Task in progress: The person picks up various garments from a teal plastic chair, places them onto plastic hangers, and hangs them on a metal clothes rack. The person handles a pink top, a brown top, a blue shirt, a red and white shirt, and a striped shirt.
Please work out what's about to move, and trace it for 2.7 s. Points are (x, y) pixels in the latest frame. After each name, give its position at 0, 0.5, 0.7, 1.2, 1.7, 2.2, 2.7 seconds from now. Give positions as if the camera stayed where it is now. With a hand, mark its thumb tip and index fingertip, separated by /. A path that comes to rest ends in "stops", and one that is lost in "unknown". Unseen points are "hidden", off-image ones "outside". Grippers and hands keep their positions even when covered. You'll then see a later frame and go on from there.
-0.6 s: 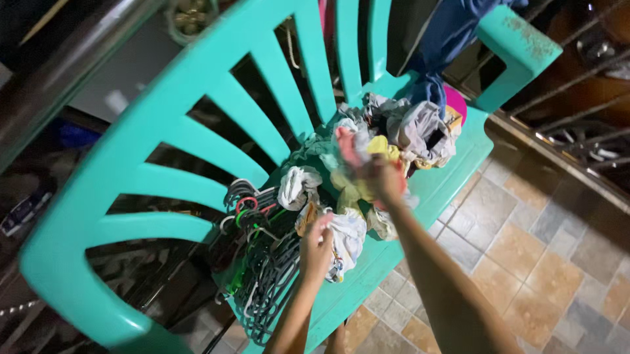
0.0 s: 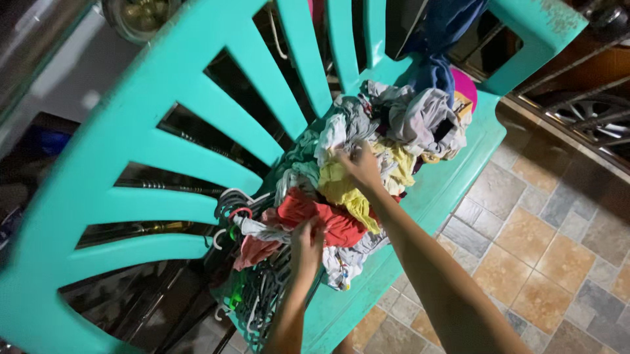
white garment: (333, 136) (333, 136) (281, 115) hidden hidden hidden hidden
yellow garment: (345, 192) (333, 212) stops
left hand: (319, 232)/(317, 222) (292, 225)/(289, 212) (299, 227)/(295, 214) (319, 201)/(273, 169) outside/(318, 292) unknown
right hand: (348, 150)/(354, 146) (325, 178)/(323, 170) (312, 173)/(298, 151) (348, 81)/(343, 73) unknown

